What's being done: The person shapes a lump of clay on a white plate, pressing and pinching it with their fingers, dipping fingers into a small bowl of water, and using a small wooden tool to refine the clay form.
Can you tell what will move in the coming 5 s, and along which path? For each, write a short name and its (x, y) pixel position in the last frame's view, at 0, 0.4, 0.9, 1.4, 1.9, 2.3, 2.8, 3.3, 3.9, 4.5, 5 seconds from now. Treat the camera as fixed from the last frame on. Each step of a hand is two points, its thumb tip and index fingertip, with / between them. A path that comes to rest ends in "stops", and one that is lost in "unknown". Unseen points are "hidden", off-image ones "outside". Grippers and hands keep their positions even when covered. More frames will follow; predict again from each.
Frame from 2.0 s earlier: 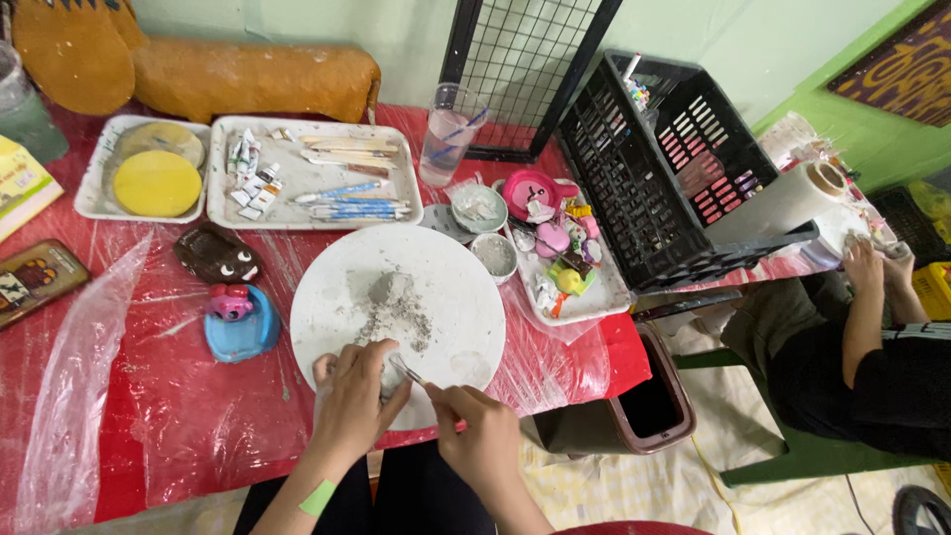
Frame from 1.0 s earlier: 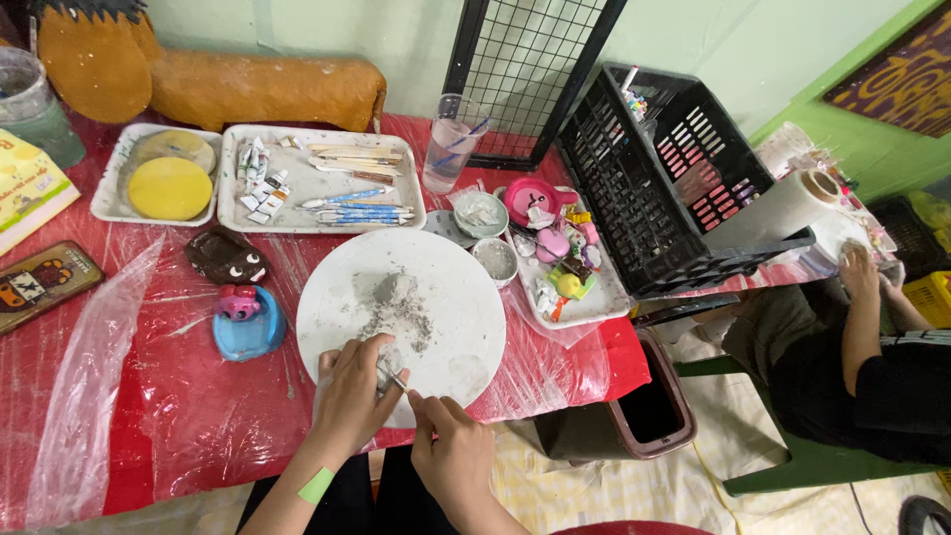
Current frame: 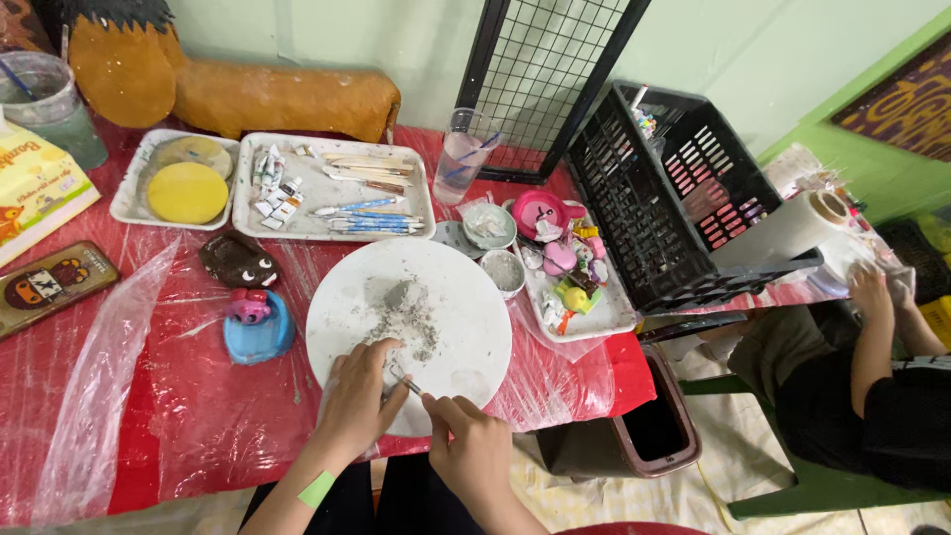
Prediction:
gray clay figure: (391, 373) (387, 369) (362, 354) (379, 320) (370, 320) (404, 309) (330, 289) (346, 309) (372, 349) (337, 343) (385, 356)
gray clay lump: (403, 296) (403, 296) (403, 296) (403, 296) (403, 296) (427, 302) (356, 261) (371, 282) (405, 330) (429, 327) (472, 321)
wooden sculpting tool: (416, 389) (405, 383) (465, 369) (483, 357) (512, 360) (425, 398) (453, 305) (461, 295) (477, 332) (447, 324) (457, 379)
left hand: (408, 382)/(396, 343) (401, 380)/(389, 338) (385, 367)/(362, 328) (414, 334)/(389, 302) (396, 319)/(376, 299) (423, 328)/(419, 289) (362, 288)/(352, 274) (380, 309)/(362, 287) (403, 361)/(384, 321) (346, 354)/(335, 315) (371, 351)/(388, 324)
right hand: (438, 416)/(425, 402) (421, 403)/(422, 409) (471, 385)/(469, 371) (485, 371)/(484, 368) (510, 365)/(500, 365) (421, 379)/(387, 384) (449, 298)/(422, 306) (454, 283)/(424, 287) (477, 334)/(463, 336) (415, 349)/(441, 312) (459, 398)/(457, 369)

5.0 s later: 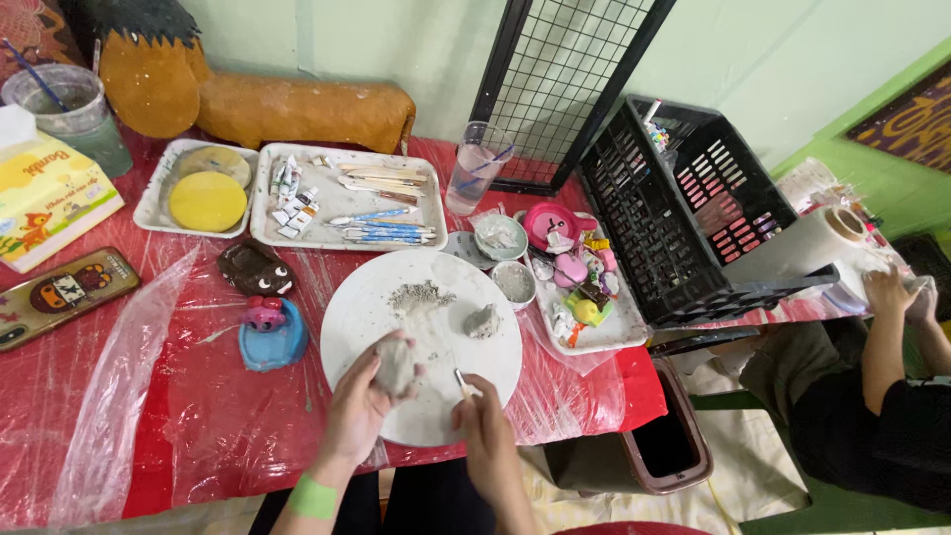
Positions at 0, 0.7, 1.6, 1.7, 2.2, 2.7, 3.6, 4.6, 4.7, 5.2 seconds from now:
gray clay figure: (394, 364) (396, 377) (375, 356) (384, 365) (381, 363) (383, 375) (388, 333) (374, 338) (375, 336) (385, 336)
wooden sculpting tool: (465, 389) (448, 392) (407, 367) (400, 354) (408, 380) (431, 369) (411, 348) (399, 356) (399, 353) (407, 350)
left hand: (380, 359)/(398, 332) (414, 392)/(406, 350) (389, 374)/(378, 331) (393, 380)/(379, 337) (396, 380)/(379, 337) (404, 396)/(378, 349) (361, 300)/(387, 314) (360, 309)/(371, 324) (361, 308)/(372, 324) (373, 305)/(383, 323)
right hand: (467, 409)/(466, 379) (459, 409)/(450, 384) (421, 379)/(412, 372) (412, 360)/(408, 357) (429, 390)/(418, 384) (443, 377)/(430, 362) (426, 364)/(413, 345) (411, 368)/(402, 360) (411, 367)/(401, 356) (416, 368)/(409, 352)

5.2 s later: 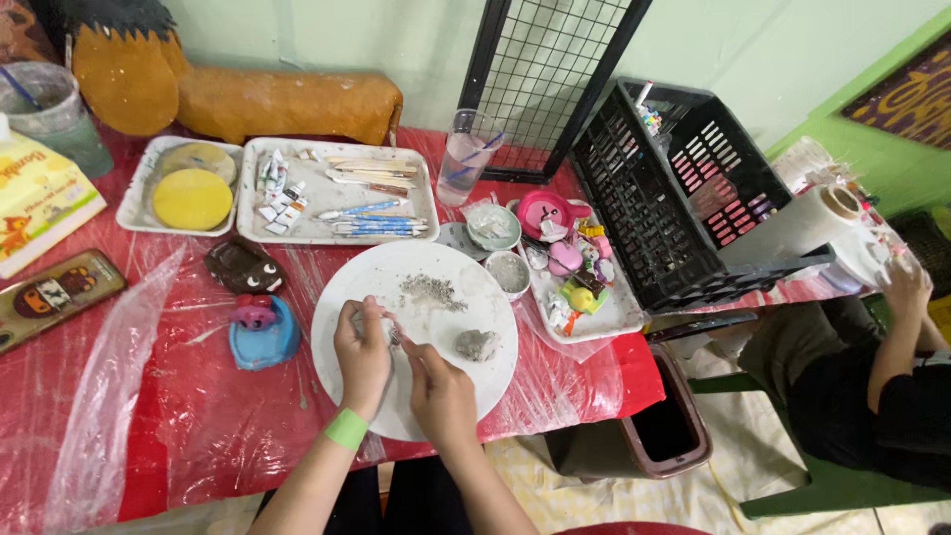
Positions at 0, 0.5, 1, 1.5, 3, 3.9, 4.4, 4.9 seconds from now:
wooden sculpting tool: (403, 343) (397, 346) (406, 340) (398, 349) (392, 340) (425, 342) (410, 350) (408, 347)
left hand: (367, 299)/(378, 317) (367, 302)/(375, 319) (376, 298)/(386, 315) (370, 300)/(381, 319) (366, 294)/(373, 312) (385, 306)/(392, 313) (385, 309)/(393, 317) (391, 310)/(395, 325)
right hand: (413, 360)/(405, 345) (405, 359)/(397, 351) (419, 358)/(414, 348) (408, 367)/(399, 350) (400, 359)/(399, 358) (426, 346)/(422, 335) (408, 362)/(409, 360) (411, 358)/(410, 352)

